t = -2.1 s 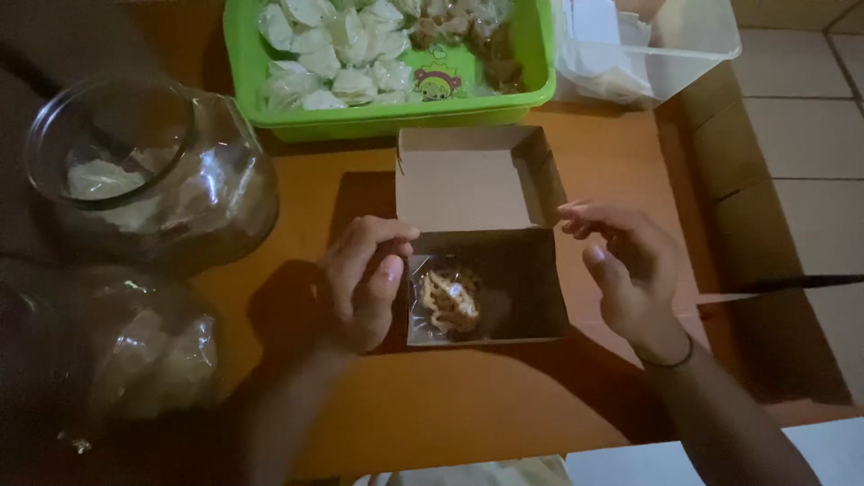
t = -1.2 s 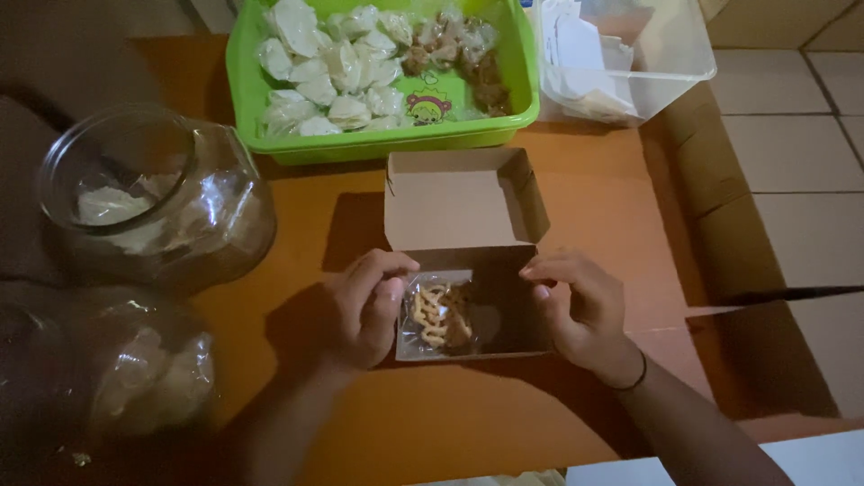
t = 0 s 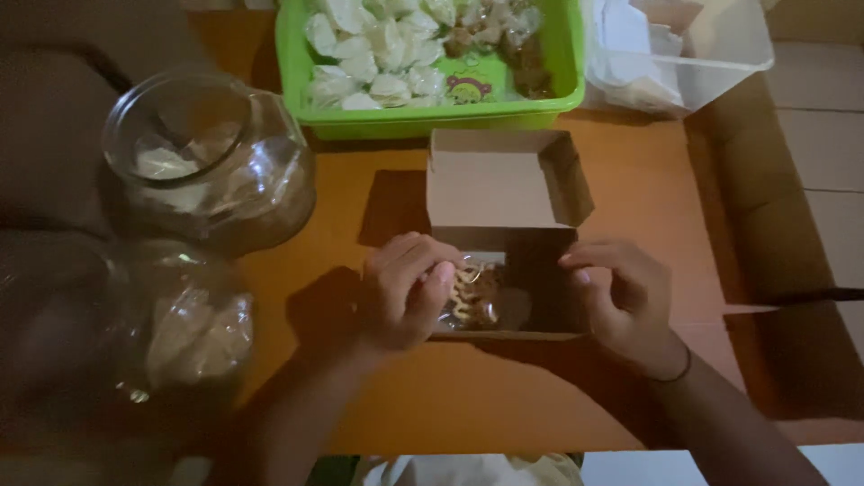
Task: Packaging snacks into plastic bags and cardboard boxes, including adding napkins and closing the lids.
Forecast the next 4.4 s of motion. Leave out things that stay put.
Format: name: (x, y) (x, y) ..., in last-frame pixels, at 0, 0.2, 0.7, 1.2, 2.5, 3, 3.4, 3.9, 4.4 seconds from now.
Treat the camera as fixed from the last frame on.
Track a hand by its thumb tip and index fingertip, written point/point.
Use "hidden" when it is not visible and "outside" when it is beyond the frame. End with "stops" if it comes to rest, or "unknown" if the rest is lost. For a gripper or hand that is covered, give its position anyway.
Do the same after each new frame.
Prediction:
bagged puffed rice cracker: (167, 167) (167, 167) (167, 167) (167, 167) (167, 167) (164, 148) (161, 134) (158, 117) (150, 114)
left hand: (444, 270)/(462, 272) (425, 292)/(446, 290) (302, 409)/(302, 381) (93, 327)/(103, 294) (169, 152)/(161, 175) (177, 175)/(155, 194) (189, 185)/(172, 200) (178, 177)/(151, 203) (177, 181)/(157, 195)
right hand: (588, 259)/(566, 260) (574, 271)/(557, 271) (462, 298)/(456, 300) (306, 259)/(299, 268) (239, 170)/(237, 180) (190, 168)/(159, 162) (204, 196)/(215, 188) (205, 202)/(206, 196) (198, 201)/(215, 192)

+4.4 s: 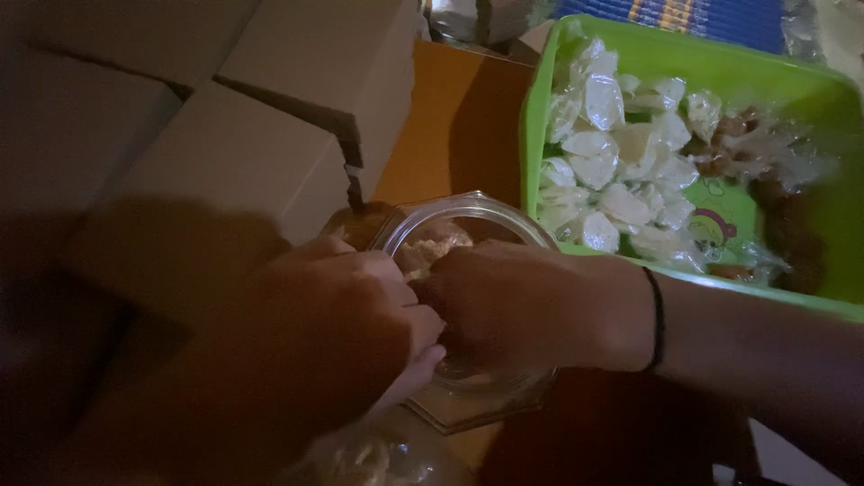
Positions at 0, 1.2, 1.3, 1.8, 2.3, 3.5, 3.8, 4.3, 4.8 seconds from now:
bagged puffed rice cracker: (432, 257) (485, 297) (492, 305) (558, 351) outside outside outside outside outside
left hand: (436, 346)/(402, 354) (449, 332)/(449, 189) (472, 335)/(456, 190) (523, 382)/(500, 216) outside/(638, 354) outside outside outside outside
right hand: (434, 355)/(450, 340) (543, 313)/(521, 181) (548, 316)/(525, 186) (634, 361)/(619, 216) outside/(846, 338) outside outside outside outside

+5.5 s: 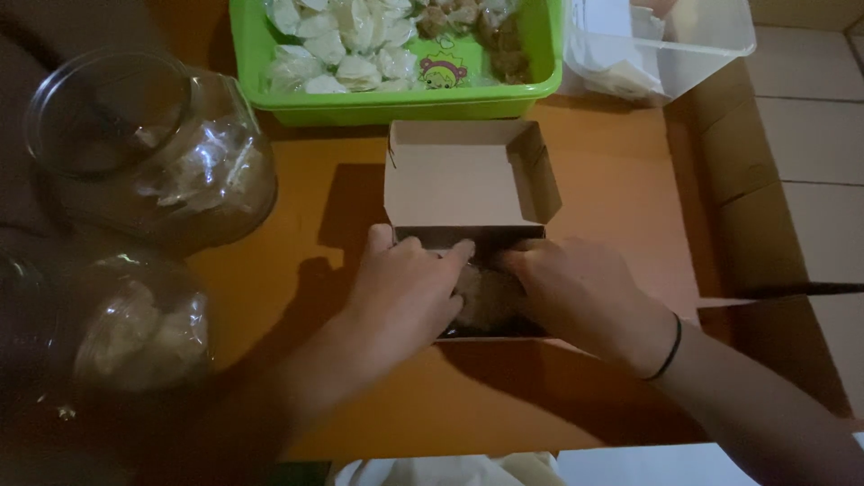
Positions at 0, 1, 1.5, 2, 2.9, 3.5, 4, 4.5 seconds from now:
left hand: (447, 294)/(463, 247) (443, 263)/(439, 253) (429, 284)/(434, 269) (430, 290)/(436, 279) (428, 275)/(438, 274) (353, 246)/(350, 225) (345, 66)/(344, 82) outside
right hand: (511, 292)/(521, 283) (546, 253)/(536, 228) (554, 265)/(541, 251) (539, 269)/(527, 254) (543, 263)/(530, 259) (513, 173)/(505, 181) (470, 68)/(463, 86) outside

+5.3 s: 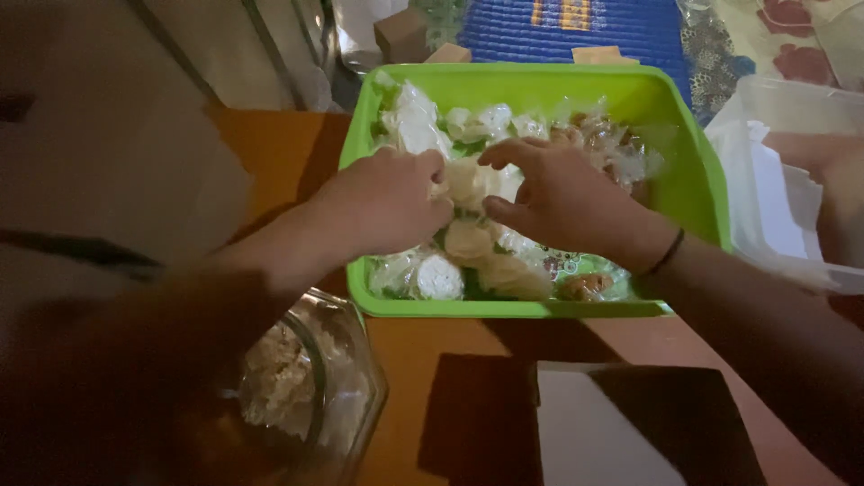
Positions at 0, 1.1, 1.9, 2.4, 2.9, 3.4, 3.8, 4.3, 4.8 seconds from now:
bag of white chips: (467, 182) (471, 191) (513, 219) (585, 347) outside outside outside outside outside
left hand: (458, 200)/(436, 185) (457, 217)/(443, 169) (525, 276)/(496, 193) (597, 409)/(573, 316) outside/(690, 450) outside outside outside outside
right hand: (479, 205)/(488, 169) (488, 201)/(489, 175) (546, 242)/(545, 183) (631, 389)/(639, 319) outside outside outside outside outside

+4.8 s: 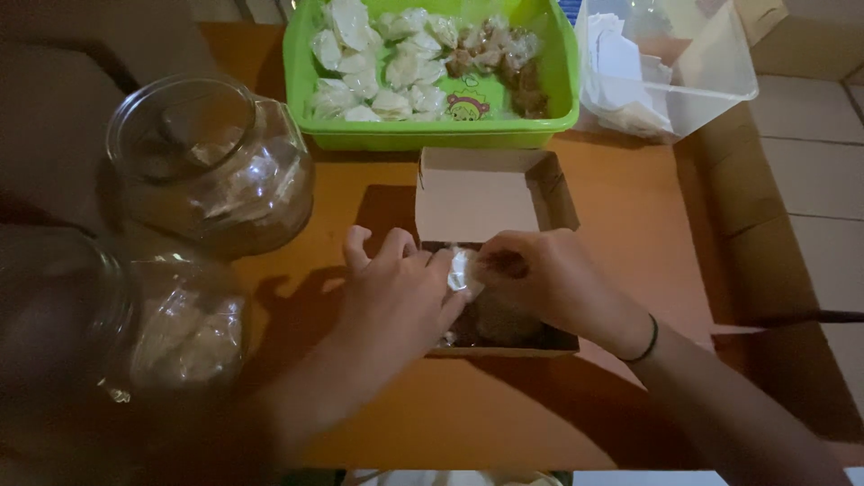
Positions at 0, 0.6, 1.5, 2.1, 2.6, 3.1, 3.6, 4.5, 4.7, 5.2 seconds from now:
bag of white chips: (462, 273) (455, 280) (444, 278) stops
left hand: (462, 288)/(444, 267) (444, 296)/(439, 277) (455, 269)/(452, 254) (412, 273)/(426, 263) (414, 278)/(428, 267) (409, 276)/(423, 265) (421, 274)/(438, 265) (457, 255)/(465, 237) (453, 223)/(453, 197) (472, 79)/(452, 89)
right hand: (489, 277)/(477, 257) (474, 284)/(454, 259) (535, 270)/(526, 251) (578, 273)/(562, 265) (564, 281)/(549, 273) (562, 279)/(549, 273) (574, 275)/(555, 274) (562, 206)/(545, 211) (563, 176)/(545, 187) (561, 82)/(542, 98)

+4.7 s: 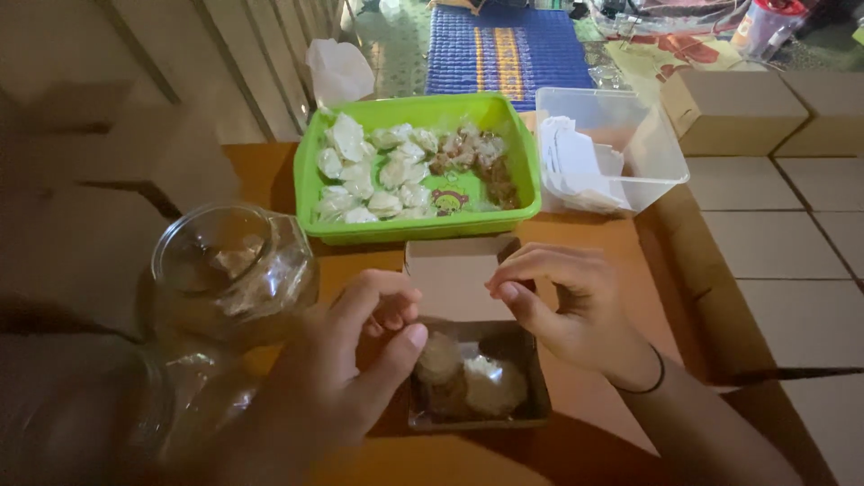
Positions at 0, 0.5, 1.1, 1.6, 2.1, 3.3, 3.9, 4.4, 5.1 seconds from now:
small bag of brown snacks: (440, 163) (440, 163) (440, 163) (440, 163) (435, 154) (449, 167) (441, 171) (445, 198) (449, 278)
left hand: (415, 329)/(418, 305) (429, 212)/(416, 218) (421, 151)/(411, 152) (441, 156)/(433, 155) (425, 167)/(425, 152) (436, 190)/(437, 172) (431, 168)/(434, 171) (434, 204)/(434, 189) (434, 286)/(440, 271)
right hand: (498, 286)/(490, 291) (496, 210)/(487, 218) (474, 138)/(471, 146) (448, 153)/(448, 151) (436, 161)/(437, 157) (455, 177)/(451, 160) (454, 176)/(446, 158) (452, 188)/(442, 175) (461, 273)/(454, 258)

